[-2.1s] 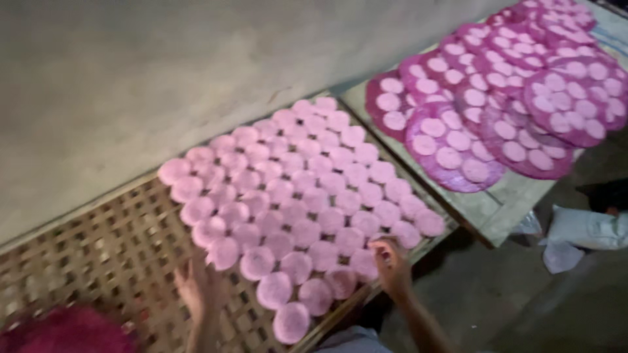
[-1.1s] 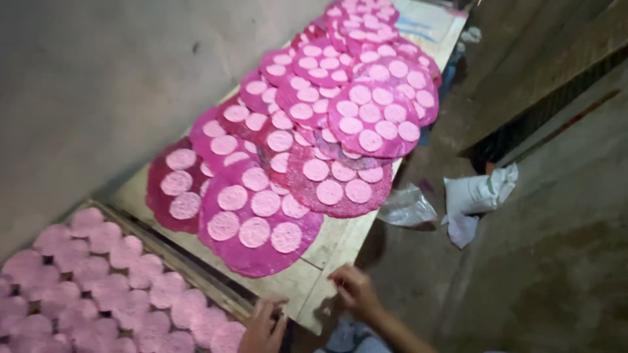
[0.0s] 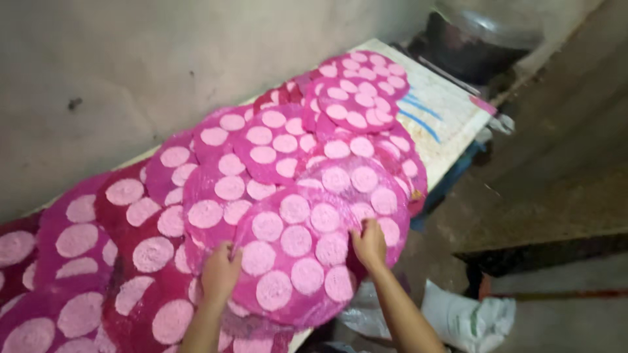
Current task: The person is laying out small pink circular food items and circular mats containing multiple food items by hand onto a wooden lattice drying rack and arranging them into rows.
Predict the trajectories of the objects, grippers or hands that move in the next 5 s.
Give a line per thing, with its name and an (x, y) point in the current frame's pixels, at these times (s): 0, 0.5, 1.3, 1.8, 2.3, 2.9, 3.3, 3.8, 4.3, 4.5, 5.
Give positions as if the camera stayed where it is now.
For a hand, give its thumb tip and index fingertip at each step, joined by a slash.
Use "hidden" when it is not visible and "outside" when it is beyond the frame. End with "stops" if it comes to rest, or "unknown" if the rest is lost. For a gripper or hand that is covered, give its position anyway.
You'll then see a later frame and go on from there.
round bright pink mat: (292, 255) (324, 222) (336, 201) (352, 183) (355, 184) outside outside hidden hidden hidden hidden
left hand: (240, 248)/(231, 242) (261, 219)/(256, 213) (276, 205)/(273, 202) (298, 190)/(286, 179) (306, 178)/(300, 178) outside outside unknown
right hand: (353, 226)/(362, 224) (387, 195)/(386, 194) (381, 160)/(381, 160) (392, 165)/(395, 163) (387, 156)/(382, 150) (228, 281)/(215, 272) outside outside unknown

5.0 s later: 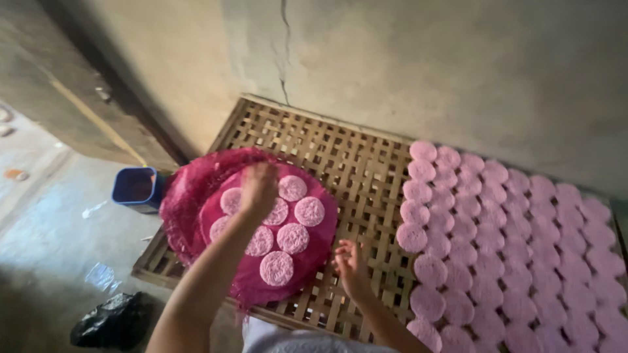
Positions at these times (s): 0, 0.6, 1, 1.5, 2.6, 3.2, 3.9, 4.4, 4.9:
small pink round cracker: (309, 211) (342, 240) (395, 251) (402, 237) stops
small pink round cracker: (291, 188) (291, 188) (291, 188) (314, 194) (399, 267) stops
small pink round cracker: (292, 237) (292, 237) (292, 237) (292, 237) (330, 280) (394, 309) (392, 317) stops
small pink round cracker: (277, 268) (277, 268) (277, 268) (277, 268) (277, 268) (277, 268) (371, 214) (398, 137) (398, 119)
small pink round cracker: (272, 205) (255, 175) (255, 175) (255, 175) (255, 175) (255, 175) (255, 175) (262, 182) (373, 149)
left hand: (274, 180)/(274, 167) (342, 244)/(339, 229) (281, 189)/(272, 170) (312, 204)/(313, 197) (331, 280)/(331, 267) (276, 257)/(279, 243) (290, 189)/(280, 168) (259, 181)/(253, 178) (373, 147)/(368, 134)
right hand: (337, 253)/(337, 244) (346, 244)/(342, 239) (403, 254)/(408, 245) (356, 239)/(356, 234) (357, 279)/(339, 271) (401, 310)/(411, 302) (377, 211)/(377, 209) (403, 137)/(406, 129) (382, 146)/(370, 148)

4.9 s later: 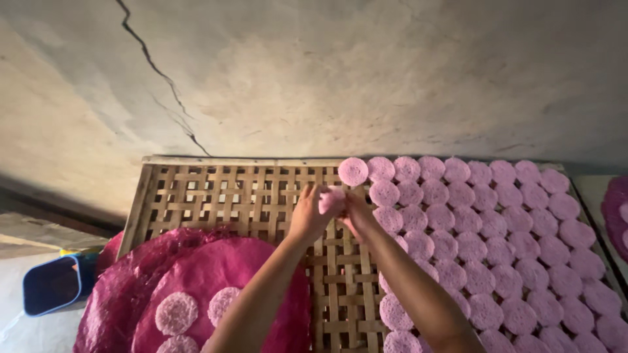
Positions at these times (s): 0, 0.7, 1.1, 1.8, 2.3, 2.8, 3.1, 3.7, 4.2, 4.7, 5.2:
small pink round cracker: (332, 201) (357, 201) (360, 196) (361, 194) (359, 197) (359, 191) stops
small pink round cracker: (226, 306) (226, 306) (226, 306) (233, 300) (234, 310) (344, 232) (354, 218) (361, 216) stops
small pink round cracker: (177, 313) (177, 313) (177, 313) (177, 313) (177, 313) (177, 313) (177, 313) (177, 313) (182, 302) (326, 272) (361, 246)
left hand: (331, 204)/(322, 189) (314, 223)/(314, 214) (228, 315)/(220, 284) (228, 303)/(221, 291) (231, 304)/(232, 297) (334, 231)/(334, 216) (346, 216)/(345, 207) (189, 301)/(198, 272) (178, 302)/(168, 280) (324, 260)/(320, 247) (354, 243)/(352, 228)
right hand: (340, 196)/(329, 199) (366, 203)/(368, 187) (366, 173)/(362, 161) (371, 190)/(374, 187) (368, 192)/(370, 184) (353, 223)/(343, 222) (363, 216)/(363, 205) (287, 274)/(285, 262) (252, 320)/(246, 305) (336, 257)/(325, 252) (371, 245)/(371, 228)

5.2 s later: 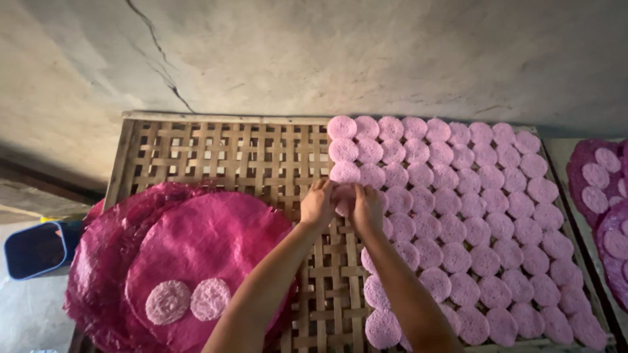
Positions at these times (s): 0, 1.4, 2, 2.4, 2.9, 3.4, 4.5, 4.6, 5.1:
round bright pink mat: (208, 270) (208, 270) (208, 270) (208, 270) (208, 270) (219, 273) (454, 237) stops
small pink round cracker: (210, 299) (343, 227) (347, 219) stops
small pink round cracker: (168, 302) (168, 302) (176, 294) (269, 302) (346, 258) (348, 247) stops
small pink round cracker: hidden hidden hidden hidden hidden hidden (301, 280) (317, 283) (349, 281)
left hand: (336, 197)/(335, 183) (332, 228)/(332, 213) (183, 293)/(169, 274) (277, 316)/(264, 294) (217, 254)/(203, 243) (161, 257)/(144, 246) (303, 286)/(300, 278) (316, 291)/(315, 275) (338, 276)/(337, 263)
right hand: (354, 199)/(354, 183) (351, 223)/(353, 207) (248, 300)/(244, 284) (275, 294)/(261, 295) (350, 255)/(350, 242) (276, 249)/(286, 246) (318, 279)/(304, 275) (331, 282)/(325, 274) (360, 285)/(365, 269)

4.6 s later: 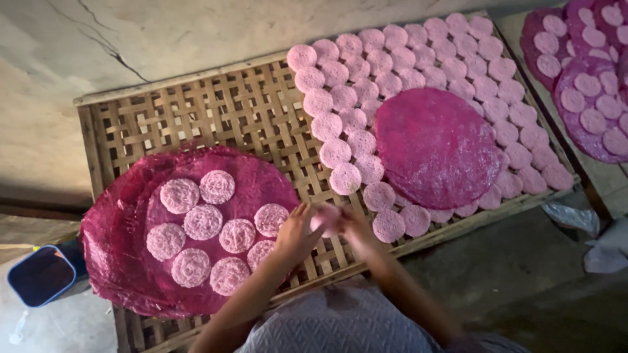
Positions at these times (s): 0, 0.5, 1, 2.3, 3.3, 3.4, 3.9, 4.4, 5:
small pink round cracker: (326, 220) (354, 210) (350, 203) stops
small pink round cracker: (272, 220) (272, 220) (272, 220) (353, 242) hidden hidden hidden hidden hidden
small pink round cracker: (180, 195) (180, 195) (180, 195) (169, 197) (269, 60) (268, 56) (262, 46) stops
small pink round cracker: (217, 186) (217, 186) (217, 186) (217, 186) (217, 186) (217, 186) (206, 146) (275, 86) (276, 81)
left hand: (328, 222)/(322, 210) (344, 206)/(339, 195) (263, 219)/(255, 204) (216, 184)/(193, 171) (178, 207)/(152, 205) (177, 214)/(152, 217) (209, 152)/(202, 153) (267, 94)/(263, 88) (240, 123)/(237, 113)
right hand: (338, 213)/(331, 210) (366, 207)/(367, 192) (373, 209)/(374, 196) (355, 224)/(359, 208) (283, 63)/(278, 54) (283, 60)/(279, 51) (224, 133)/(213, 148) (288, 87)/(286, 78) (287, 78)/(286, 67)

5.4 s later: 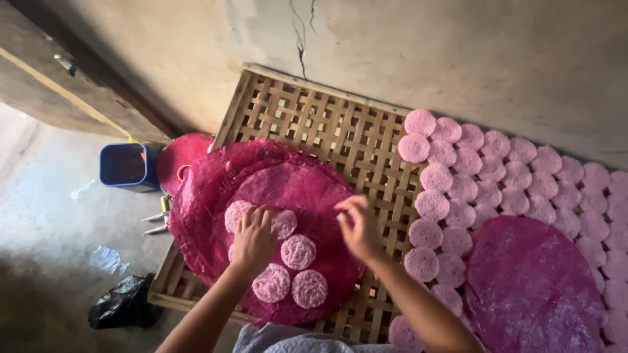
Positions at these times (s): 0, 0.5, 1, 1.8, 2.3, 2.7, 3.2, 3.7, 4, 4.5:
small pink round cracker: (282, 224) (366, 201) (393, 167) (406, 169) stops
small pink round cracker: (298, 251) (298, 251) (310, 253) (331, 256) (387, 197) (392, 196) (400, 195) stops
small pink round cracker: (309, 288) (309, 288) (309, 288) (309, 288) (309, 288) (309, 288) (319, 289) (380, 226) (385, 218) (394, 220)
left hand: (277, 229)/(271, 208) (352, 192)/(356, 180) (384, 168)/(383, 156) (327, 254)/(323, 243) (375, 196)/(377, 184) (359, 205)/(361, 192) (320, 287)/(314, 276) (369, 227)/(373, 213) (374, 216)/(375, 201) (268, 264)/(274, 241)
right hand: (338, 210)/(338, 207) (376, 194)/(369, 189) (401, 167)/(402, 157) (343, 246)/(324, 256) (396, 198)/(398, 184) (400, 203)/(410, 189) (339, 292)/(333, 288) (390, 225)/(388, 215) (396, 212)/(399, 200) (348, 263)/(351, 250)

